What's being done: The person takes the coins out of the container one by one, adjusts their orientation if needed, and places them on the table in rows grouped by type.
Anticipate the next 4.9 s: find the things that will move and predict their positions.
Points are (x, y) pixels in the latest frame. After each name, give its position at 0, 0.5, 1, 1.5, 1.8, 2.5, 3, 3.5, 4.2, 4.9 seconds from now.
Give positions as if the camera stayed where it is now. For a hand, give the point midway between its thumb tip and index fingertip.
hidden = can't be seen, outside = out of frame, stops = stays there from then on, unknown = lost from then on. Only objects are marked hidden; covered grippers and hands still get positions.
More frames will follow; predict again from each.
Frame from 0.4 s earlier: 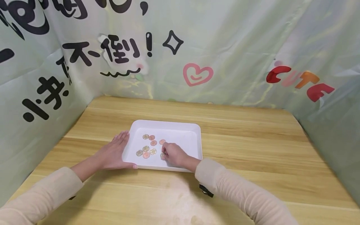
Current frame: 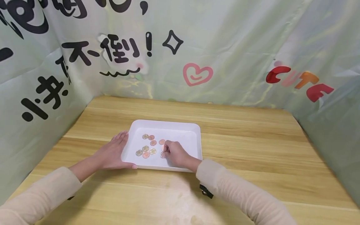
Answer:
silver coin: (163, 155) (166, 152) (180, 145) (203, 141) (209, 141) (209, 144) stops
right hand: (167, 155) (171, 151) (186, 145) (210, 141) (216, 141) (216, 145) (214, 138) (193, 134) (168, 145) (167, 149)

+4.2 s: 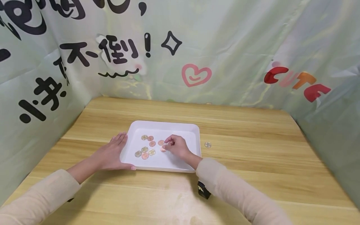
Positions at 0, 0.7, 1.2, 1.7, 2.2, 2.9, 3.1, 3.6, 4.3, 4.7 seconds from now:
copper coin: (163, 149) (164, 150) (166, 149) (174, 144) (195, 144) (210, 155) (209, 156) (209, 158) hidden hidden
right hand: (167, 146) (167, 150) (170, 148) (180, 144) (201, 145) (216, 156) (215, 157) (216, 158) (198, 143) (178, 140)

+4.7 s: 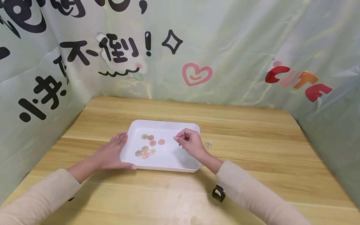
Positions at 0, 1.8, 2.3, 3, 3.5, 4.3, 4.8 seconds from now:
pale gold-silver coin: (152, 152) (153, 151) (156, 152) (169, 146) (188, 142) (217, 145) (220, 145)
right hand: (178, 140) (156, 153) (160, 151) (174, 146) (194, 142) (223, 145) (227, 147)

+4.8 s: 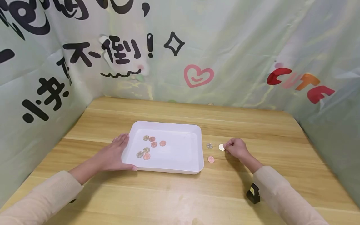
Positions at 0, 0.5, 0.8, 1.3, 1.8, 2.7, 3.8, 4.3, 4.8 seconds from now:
copper coin: (163, 143) (163, 143) (163, 143) (163, 143) (163, 143) (164, 143) (179, 138) (196, 144) (215, 155)
right hand: (228, 148) (227, 144) (217, 136) (191, 131) (171, 135) (166, 144) (184, 139) (203, 145) (221, 156)

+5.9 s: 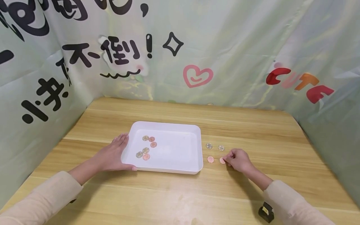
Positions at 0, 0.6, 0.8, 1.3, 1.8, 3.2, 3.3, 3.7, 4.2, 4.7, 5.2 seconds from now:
copper coin: (146, 157) (146, 157) (146, 157) (146, 157) (146, 157) (150, 154) (151, 154) (160, 147) (176, 142) (192, 144) (210, 149)
right hand: (230, 160) (214, 147) (206, 147) (179, 147) (155, 153) (154, 155) (156, 154) (166, 147) (182, 143) (198, 144) (216, 150)

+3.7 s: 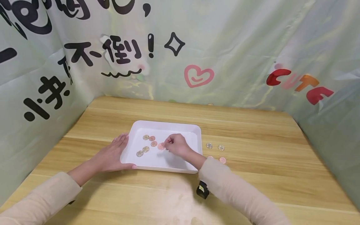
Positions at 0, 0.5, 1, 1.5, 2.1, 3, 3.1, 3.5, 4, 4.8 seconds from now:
copper coin: (161, 146) (177, 142) (192, 143) (210, 148) (232, 159) (237, 163) stops
right hand: (167, 147) (182, 142) (198, 144) (216, 150) (238, 161) (245, 164) (245, 163) (236, 152) (218, 144) (182, 138)

